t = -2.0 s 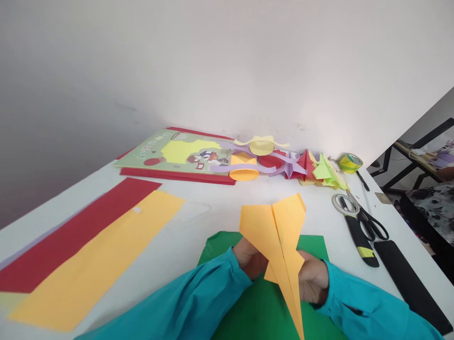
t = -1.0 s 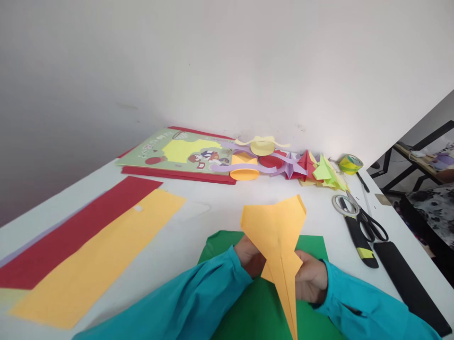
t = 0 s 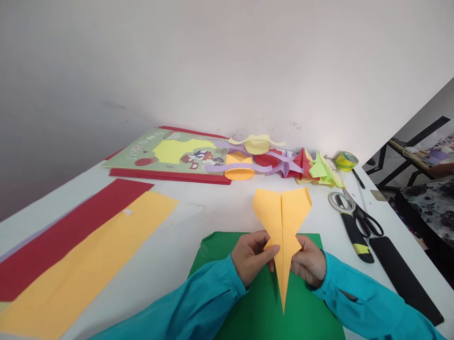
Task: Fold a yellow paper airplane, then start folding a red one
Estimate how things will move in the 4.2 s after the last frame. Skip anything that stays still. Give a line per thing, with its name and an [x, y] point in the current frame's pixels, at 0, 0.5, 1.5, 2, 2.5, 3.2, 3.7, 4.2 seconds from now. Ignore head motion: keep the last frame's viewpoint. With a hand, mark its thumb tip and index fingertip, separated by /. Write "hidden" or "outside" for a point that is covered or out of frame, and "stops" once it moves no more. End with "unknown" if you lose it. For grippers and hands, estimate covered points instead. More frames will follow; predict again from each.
left hand: [286, 248]/[277, 255] [286, 248]/[287, 252] [287, 253]/[289, 253] [288, 264]/[286, 259] [289, 258]/[284, 265] [288, 259]/[286, 265] [285, 252]/[286, 268] [289, 259]/[284, 266]
right hand: [280, 260]/[271, 250] [279, 269]/[275, 264] [282, 269]/[270, 260] [279, 262]/[269, 252] [280, 262]/[271, 256] [281, 272]/[268, 263] [289, 249]/[276, 259] [283, 273]/[268, 257]

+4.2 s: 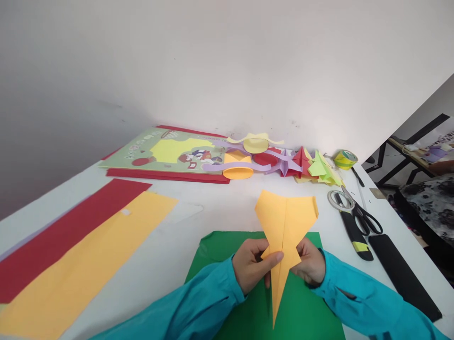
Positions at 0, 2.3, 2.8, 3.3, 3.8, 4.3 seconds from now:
yellow paper airplane: [284, 234] [333, 221] [337, 241] [337, 231] [336, 234] [336, 231]
left hand: [288, 258]/[283, 265] [273, 240]/[276, 236] [278, 248]/[282, 244] [276, 244]/[281, 240] [278, 250]/[283, 249] [279, 250]/[282, 252]

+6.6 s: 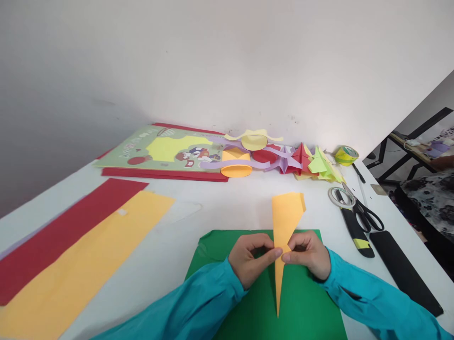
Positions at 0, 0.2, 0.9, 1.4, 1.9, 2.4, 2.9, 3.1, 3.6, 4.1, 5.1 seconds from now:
yellow paper airplane: [284, 231] [280, 238] [273, 243] [278, 228] [283, 221] [292, 213] [290, 221] [287, 228] [285, 235] [291, 224] [293, 218]
left hand: [283, 250]/[275, 260] [276, 236]/[268, 248] [261, 215]/[259, 220] [282, 242]/[272, 251] [285, 251]/[277, 257] [284, 254]/[278, 265] [284, 254]/[272, 267] [283, 250]/[272, 263] [283, 248]/[268, 264] [287, 256]/[277, 268] [283, 244]/[289, 240]
right hand: [281, 263]/[287, 261] [277, 270]/[289, 268] [274, 276]/[286, 275] [281, 250]/[287, 258] [284, 242]/[287, 249] [289, 234]/[289, 239] [285, 243]/[287, 250] [284, 245]/[285, 255] [283, 246]/[286, 258] [291, 233]/[289, 243] [292, 236]/[287, 241]

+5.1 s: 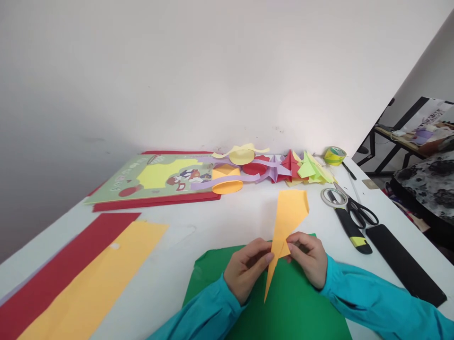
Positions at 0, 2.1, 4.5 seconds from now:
yellow paper airplane: [284, 227] [329, 156] [344, 141]
left hand: [275, 254]/[283, 250] [292, 154]/[291, 156] [262, 132]/[264, 138]

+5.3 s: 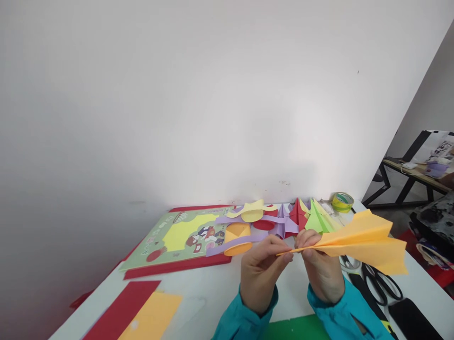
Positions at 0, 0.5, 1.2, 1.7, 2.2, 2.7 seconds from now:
yellow paper airplane: [351, 244] [352, 243] [347, 238] [310, 223] [303, 221] [290, 214]
left hand: [293, 255]/[294, 253] [291, 254]/[291, 255] [291, 256]/[295, 240] [282, 253]/[284, 257] [282, 248]/[284, 251] [276, 232]/[277, 240]
right hand: [306, 251]/[304, 249] [304, 249]/[304, 249] [286, 252]/[292, 249] [287, 257]/[283, 240] [285, 253]/[288, 250] [289, 242]/[287, 245]

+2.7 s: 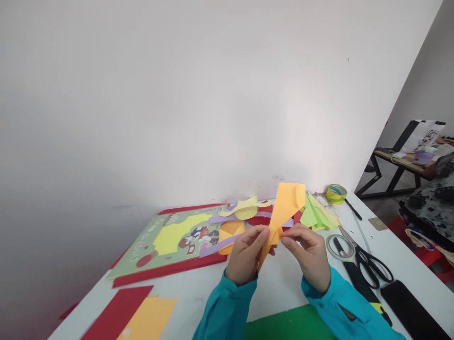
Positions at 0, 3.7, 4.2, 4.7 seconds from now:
yellow paper airplane: [282, 210] [294, 258] [311, 237] [310, 208]
right hand: [282, 238]/[280, 240] [301, 267]/[298, 277] [320, 250]/[321, 264] [314, 216]/[312, 222]

